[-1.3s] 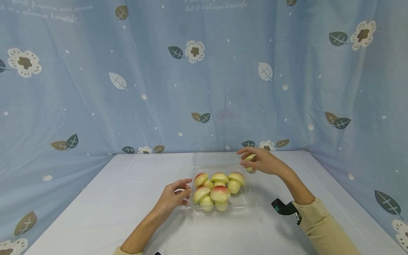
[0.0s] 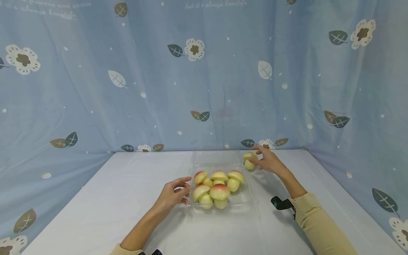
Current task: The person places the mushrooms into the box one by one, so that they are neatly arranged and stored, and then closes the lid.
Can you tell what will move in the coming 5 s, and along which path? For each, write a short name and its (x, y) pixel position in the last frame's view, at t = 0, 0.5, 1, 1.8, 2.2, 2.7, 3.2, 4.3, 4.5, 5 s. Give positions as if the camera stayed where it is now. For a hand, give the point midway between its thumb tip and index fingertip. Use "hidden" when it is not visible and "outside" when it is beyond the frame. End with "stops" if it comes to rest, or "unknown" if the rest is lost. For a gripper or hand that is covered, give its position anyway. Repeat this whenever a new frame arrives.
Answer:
yellow mushroom with pink-tinged cap: (250, 161) (250, 161) (252, 163) (253, 164) (253, 163) (253, 159) (251, 155) (246, 158) (246, 161) (242, 170)
right hand: (250, 155) (249, 159) (249, 162) (250, 163) (250, 161) (251, 158) (248, 155) (243, 159) (242, 162) (237, 170)

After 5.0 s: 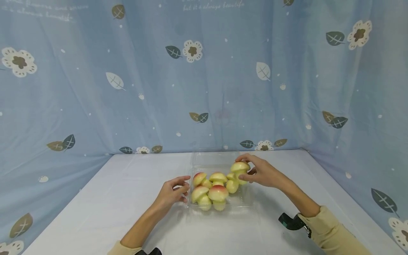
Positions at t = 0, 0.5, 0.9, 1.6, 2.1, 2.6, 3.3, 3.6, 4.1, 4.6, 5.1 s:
yellow mushroom with pink-tinged cap: (241, 171) (237, 179) (238, 187) (237, 192) (239, 196) (238, 193) stops
right hand: (236, 172) (233, 178) (233, 184) (234, 189) (236, 190) (237, 183) (245, 172) (246, 167) (245, 163) (242, 161) (241, 161)

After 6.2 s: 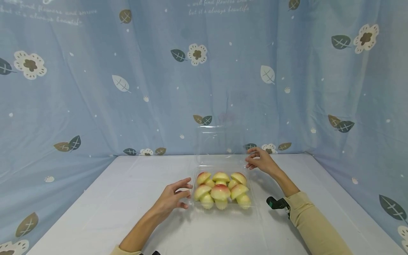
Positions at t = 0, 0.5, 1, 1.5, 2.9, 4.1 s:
left hand: (189, 187) (189, 187) (187, 183) (186, 180) (189, 186) (189, 186)
right hand: (246, 157) (247, 157) (248, 160) (252, 162) (250, 170) (252, 183)

